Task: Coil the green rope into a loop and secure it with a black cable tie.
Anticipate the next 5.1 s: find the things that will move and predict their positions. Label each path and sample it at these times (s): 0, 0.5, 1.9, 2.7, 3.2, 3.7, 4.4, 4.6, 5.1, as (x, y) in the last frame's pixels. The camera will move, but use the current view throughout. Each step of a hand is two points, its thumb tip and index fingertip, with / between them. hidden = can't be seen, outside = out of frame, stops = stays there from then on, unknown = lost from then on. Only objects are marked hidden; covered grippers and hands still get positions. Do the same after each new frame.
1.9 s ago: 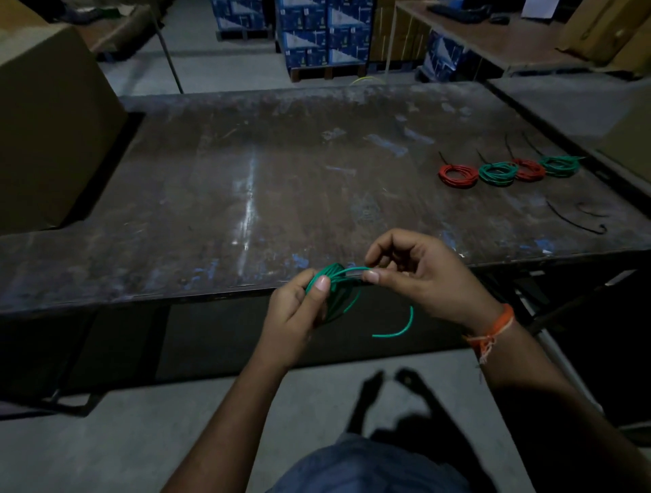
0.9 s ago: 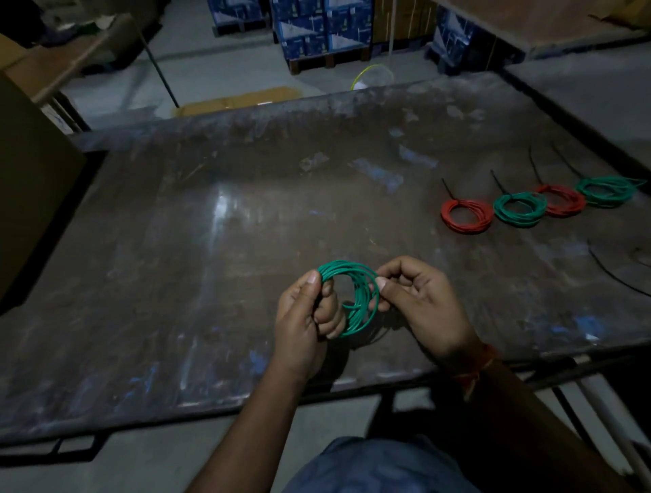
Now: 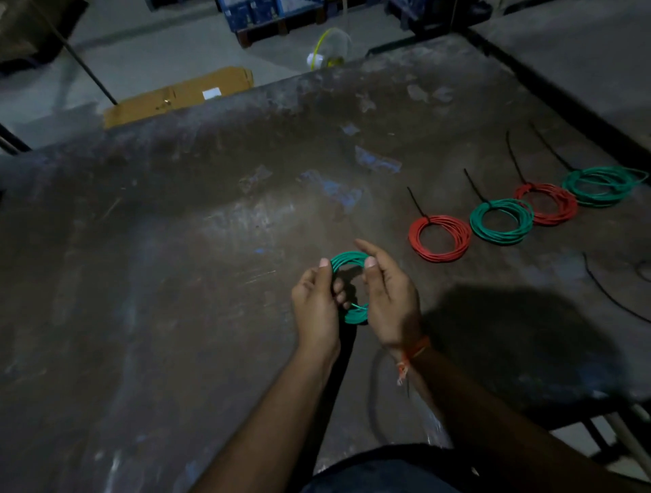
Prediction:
green rope: (352, 288) (374, 299) (387, 302) (381, 301) (376, 301) (379, 302) stops
black cable tie: (623, 306) (623, 306) (595, 300) (435, 300) (395, 296) (379, 288) (379, 300) (382, 301) (380, 291)
left hand: (326, 261)/(333, 276) (354, 272)/(364, 268) (364, 269)/(371, 280) (356, 270)/(363, 275) (357, 270)/(362, 273) (358, 273)/(374, 276) (356, 274)/(367, 287) (356, 277)/(367, 286) (363, 269)/(371, 278)
right hand: (372, 258)/(359, 242) (398, 285)/(389, 266) (606, 293)/(616, 292) (439, 302)/(435, 286) (405, 297)/(400, 292) (402, 302)/(397, 297) (398, 299)/(392, 297) (399, 300)/(393, 297) (396, 302)/(386, 297)

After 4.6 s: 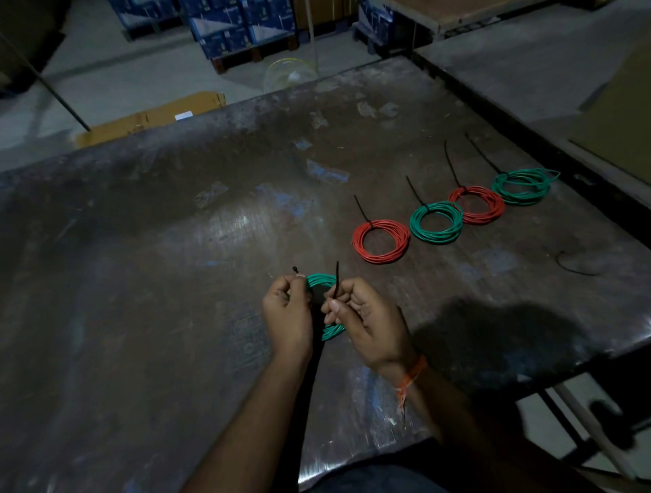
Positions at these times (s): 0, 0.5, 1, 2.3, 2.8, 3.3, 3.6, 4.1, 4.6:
black cable tie: (322, 302) (318, 293) (334, 296) (313, 283) (326, 294) (321, 291) (319, 285) (309, 267) (310, 246)
right hand: (335, 300)/(330, 297) (330, 301)/(322, 297) (348, 271)/(343, 267) (320, 283)/(324, 283) (312, 251)/(324, 268) (307, 258)/(319, 270) (308, 223)/(311, 236) (302, 257)/(314, 266) (309, 238)/(304, 232)

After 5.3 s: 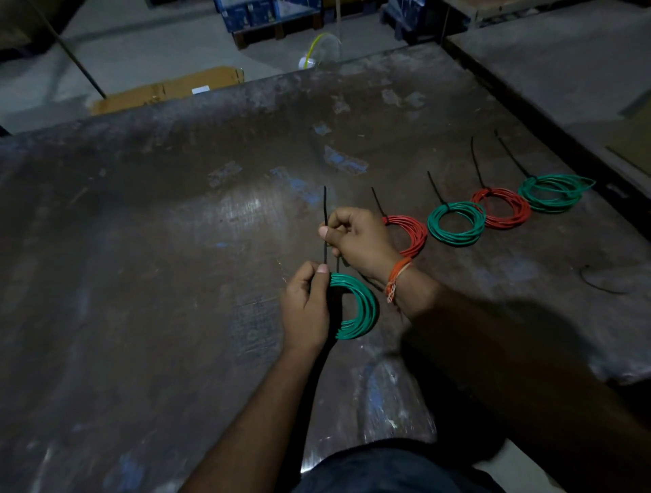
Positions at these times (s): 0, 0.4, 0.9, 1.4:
green rope: (347, 306) (347, 300) (341, 297) (335, 265)
black cable tie: (325, 234) (318, 222) (305, 230) (300, 221)
left hand: (324, 267)/(327, 288) (323, 264)/(331, 283) (317, 264)/(328, 273) (315, 235)/(325, 247)
right hand: (322, 231)/(329, 240) (314, 212)/(324, 220) (319, 227)/(316, 222) (357, 265)/(355, 253)

